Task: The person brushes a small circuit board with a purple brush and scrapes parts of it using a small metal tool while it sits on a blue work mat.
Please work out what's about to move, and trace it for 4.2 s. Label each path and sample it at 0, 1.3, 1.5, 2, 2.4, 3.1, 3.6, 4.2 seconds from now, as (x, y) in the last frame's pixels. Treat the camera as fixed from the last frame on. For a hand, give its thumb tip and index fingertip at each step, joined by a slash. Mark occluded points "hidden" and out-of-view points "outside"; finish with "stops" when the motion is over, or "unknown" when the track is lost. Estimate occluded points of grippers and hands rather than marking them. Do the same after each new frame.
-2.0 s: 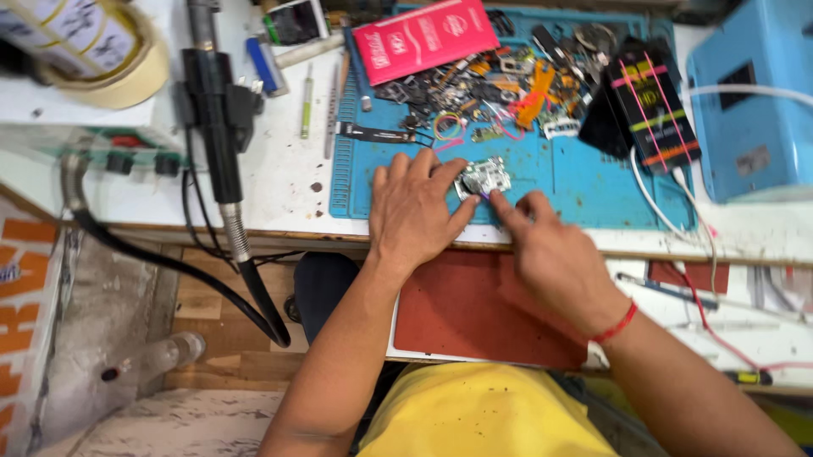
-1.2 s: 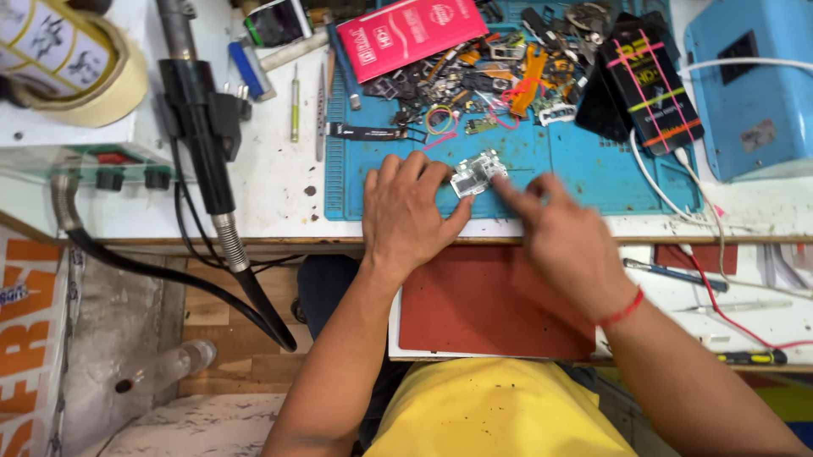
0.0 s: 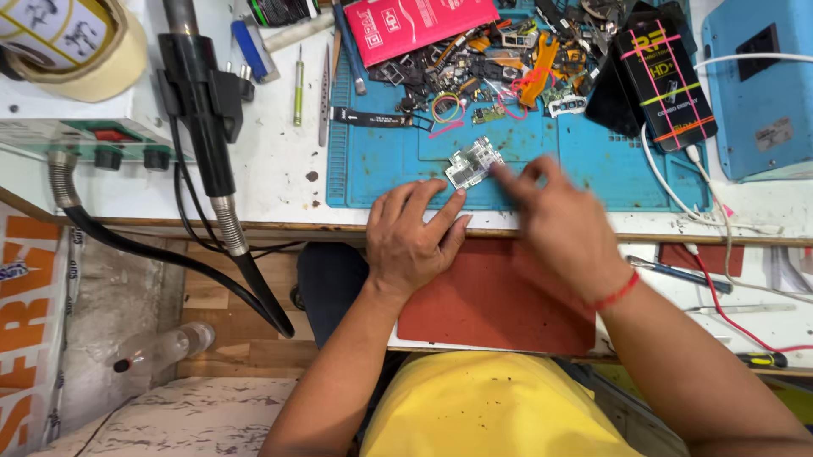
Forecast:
purple brush: (490, 168) (483, 160) (484, 166) (457, 176) (494, 155) (476, 184) (472, 180) (482, 155)
left hand: (463, 217)/(460, 193) (461, 218)/(457, 197) (461, 217)/(458, 198) (463, 219)/(457, 198) (460, 220)/(454, 202) (457, 222)/(450, 195) (457, 201)/(439, 178) (450, 195)/(443, 182)
right hand: (527, 205)/(494, 163) (523, 213)/(489, 164) (521, 204)/(491, 163) (495, 213)/(466, 175) (540, 184)/(505, 153) (524, 213)/(484, 168) (518, 225)/(484, 181) (527, 197)/(491, 155)

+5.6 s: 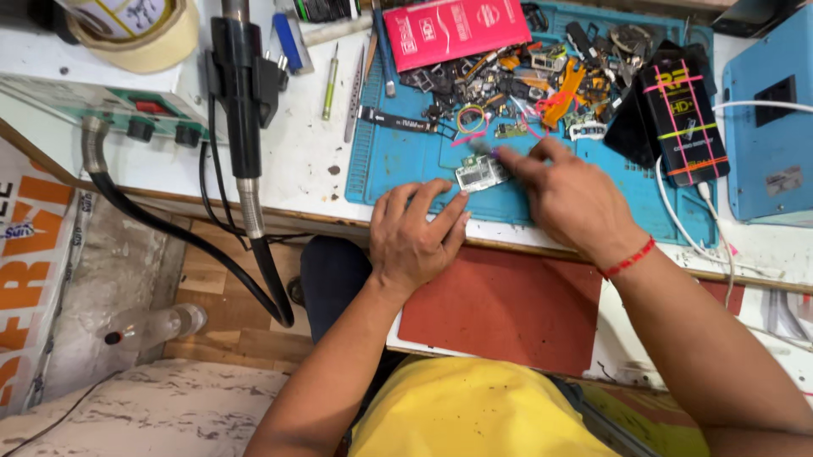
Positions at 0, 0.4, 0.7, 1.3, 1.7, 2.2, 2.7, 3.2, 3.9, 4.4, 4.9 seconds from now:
purple brush: (493, 154) (498, 156) (513, 156) (512, 163) (495, 202) (496, 188) (522, 161) (502, 179) (486, 188) (499, 176) (500, 168)
small silver circuit board: (483, 173) (484, 174) (487, 173) (497, 184) (490, 182) (492, 176) (484, 172) (482, 171) stops
left hand: (463, 215)/(465, 195) (462, 216)/(464, 196) (461, 216)/(463, 197) (462, 215)/(464, 198) (460, 210)/(463, 192) (478, 199)/(462, 168) (481, 192)/(456, 175) (474, 197)/(453, 180) (471, 213)/(469, 196) (468, 215)/(467, 200) (465, 216)/(465, 200)
right hand: (528, 182)/(497, 150) (549, 188)/(498, 167) (563, 162)/(514, 148) (563, 170)/(504, 152) (545, 226)/(499, 200) (540, 245)/(502, 188) (566, 209)/(531, 164) (538, 219)/(506, 175) (523, 241)/(495, 187) (537, 215)/(507, 177) (542, 206)/(509, 167)

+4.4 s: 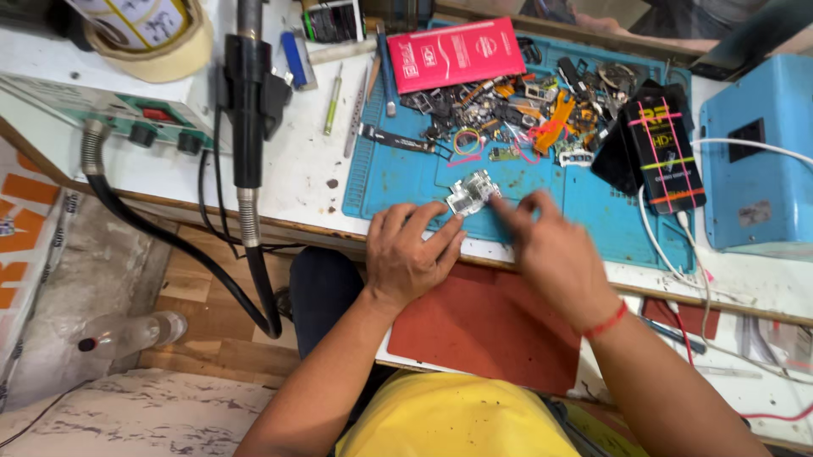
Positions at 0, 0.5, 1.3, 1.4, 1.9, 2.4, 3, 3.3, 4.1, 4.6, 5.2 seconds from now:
purple brush: (490, 198) (491, 191) (490, 197) (468, 217) (481, 210) (488, 197) (477, 203) (436, 231) (447, 232) (455, 223) (430, 202)
left hand: (459, 234)/(458, 219) (457, 235)/(457, 220) (458, 236)/(459, 220) (457, 235)/(458, 220) (458, 238)/(457, 223) (454, 237)/(455, 222) (472, 261)/(458, 232) (440, 246)/(452, 241) (428, 268)/(432, 250) (433, 251)/(443, 232) (418, 229)/(411, 225)
right hand: (525, 237)/(498, 199) (530, 229)/(500, 190) (518, 266)/(496, 197) (508, 254)/(477, 215) (515, 265)/(486, 210) (519, 233)/(492, 190) (499, 256)/(489, 207) (461, 273)/(453, 234) (484, 220)/(481, 180) (485, 217)/(491, 180) (484, 214)/(484, 175)

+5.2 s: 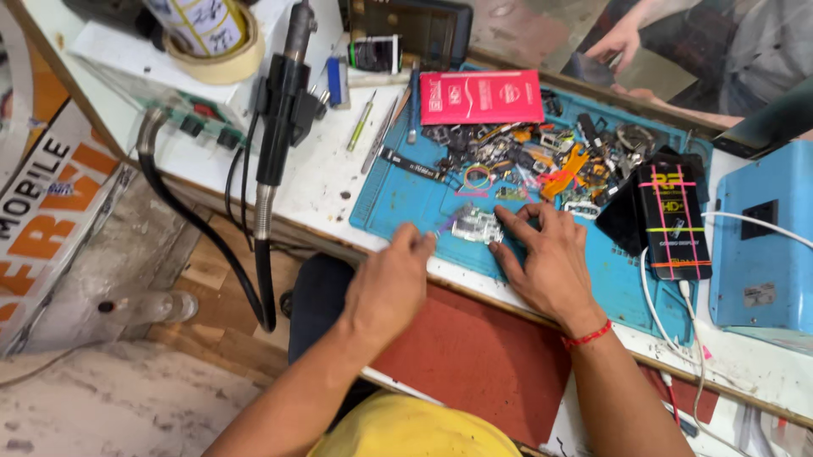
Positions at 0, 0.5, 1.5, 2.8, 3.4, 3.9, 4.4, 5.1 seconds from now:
purple brush: (443, 227) (451, 233) (462, 246) (461, 245) (437, 230) (433, 234) (447, 238) (573, 250)
left hand: (428, 250)/(423, 247) (430, 264)/(439, 243) (428, 274)/(447, 254) (427, 275)/(443, 251) (418, 258)/(421, 239) (414, 264)/(417, 240) (424, 264)/(431, 246) (505, 334)/(501, 296)
right hand: (493, 247)/(498, 211) (495, 247)/(497, 209) (499, 251)/(500, 216) (500, 248)/(500, 212) (498, 252)/(498, 216) (496, 253)/(492, 217) (496, 259)/(496, 223) (555, 263)/(540, 257)

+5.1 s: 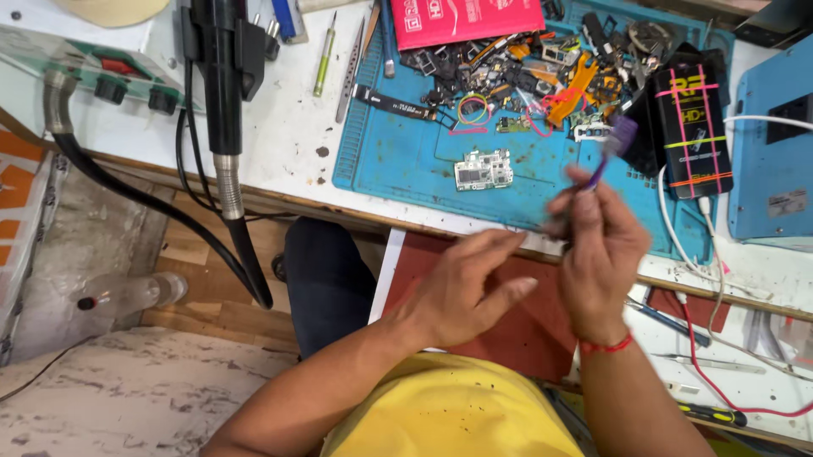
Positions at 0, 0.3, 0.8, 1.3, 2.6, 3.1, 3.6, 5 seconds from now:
purple brush: (593, 179) (507, 163) (478, 183) (499, 158) (479, 175) (496, 169) (503, 159) (497, 157)
left hand: (523, 284)/(514, 241) (478, 236)/(469, 192) (480, 233)/(470, 192) (480, 236)/(470, 199) (468, 200)/(460, 180) (466, 216)/(470, 195) (459, 219)/(462, 196) (475, 247)/(460, 194)
right hand: (573, 197)/(553, 190) (538, 209)/(510, 168) (543, 190)/(492, 165) (543, 189)/(493, 176) (522, 203)/(492, 159) (523, 211)/(491, 172) (526, 213)/(495, 169) (537, 195)/(500, 158)

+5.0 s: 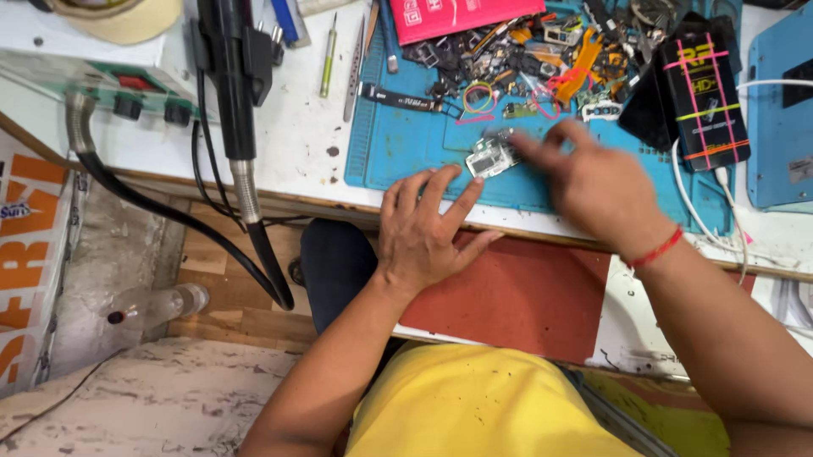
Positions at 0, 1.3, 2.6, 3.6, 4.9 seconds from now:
purple brush: (513, 141) (493, 167) (500, 168) (516, 139) (495, 162)
right hand: (557, 176)/(516, 142) (562, 159)/(507, 157) (521, 221)/(505, 161) (544, 192)/(510, 150) (542, 190)/(503, 146)

